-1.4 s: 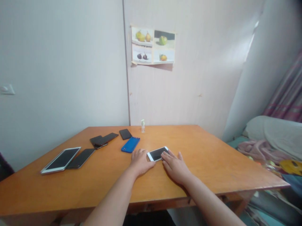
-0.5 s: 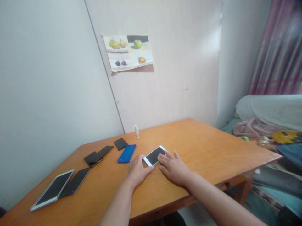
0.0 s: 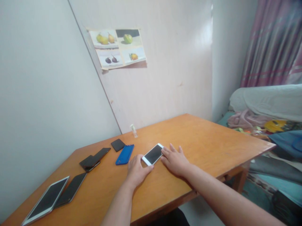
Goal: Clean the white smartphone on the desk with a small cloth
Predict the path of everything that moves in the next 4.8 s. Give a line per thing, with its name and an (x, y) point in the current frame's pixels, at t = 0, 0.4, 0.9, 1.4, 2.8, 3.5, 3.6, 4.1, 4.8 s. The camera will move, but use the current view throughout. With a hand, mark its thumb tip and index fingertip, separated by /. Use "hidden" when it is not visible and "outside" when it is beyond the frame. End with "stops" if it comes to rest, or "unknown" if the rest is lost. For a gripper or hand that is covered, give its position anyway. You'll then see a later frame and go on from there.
small white cloth: (163, 151) (162, 150) (155, 148) (150, 145) (148, 145) (148, 144) (143, 148) (144, 147) (156, 141)
left hand: (151, 166)/(145, 160) (150, 166)/(145, 159) (151, 164)/(144, 159) (148, 158)/(143, 155) (149, 158)/(145, 151) stops
right hand: (161, 159)/(160, 153) (159, 159)/(158, 153) (154, 153)/(153, 152) (150, 150)/(147, 148) (152, 149)/(147, 145) (151, 150)/(146, 144) (148, 154)/(142, 149) (149, 153)/(143, 148) (156, 146)/(154, 140)

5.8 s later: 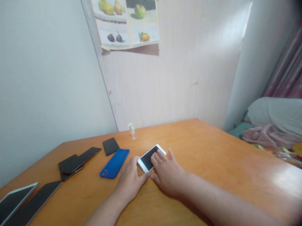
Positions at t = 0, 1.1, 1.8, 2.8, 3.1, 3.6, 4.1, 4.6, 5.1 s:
small white cloth: (154, 158) (155, 162) (150, 162) (149, 160) (157, 150) (162, 153) (161, 152) (142, 164) (142, 163)
right hand: (150, 174)/(151, 157) (151, 175)/(153, 164) (150, 172)/(147, 163) (152, 170)/(146, 158) (158, 157)/(156, 147) (161, 159)/(159, 155) (161, 161)/(159, 154) (150, 175)/(144, 163) (148, 172)/(141, 162)

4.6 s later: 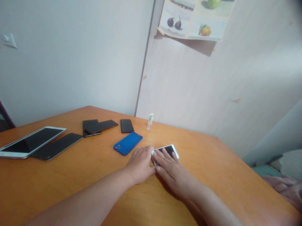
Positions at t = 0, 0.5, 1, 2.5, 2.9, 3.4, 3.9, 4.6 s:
small white cloth: (154, 154) (154, 154) (169, 151) (172, 162) (174, 161) (167, 164) (162, 165) (173, 154)
right hand: (159, 168)/(155, 155) (158, 165)/(153, 152) (168, 159)/(167, 149) (173, 172)/(171, 169) (174, 171)/(172, 166) (167, 178)/(164, 165) (165, 177)/(160, 169) (172, 163)/(171, 154)

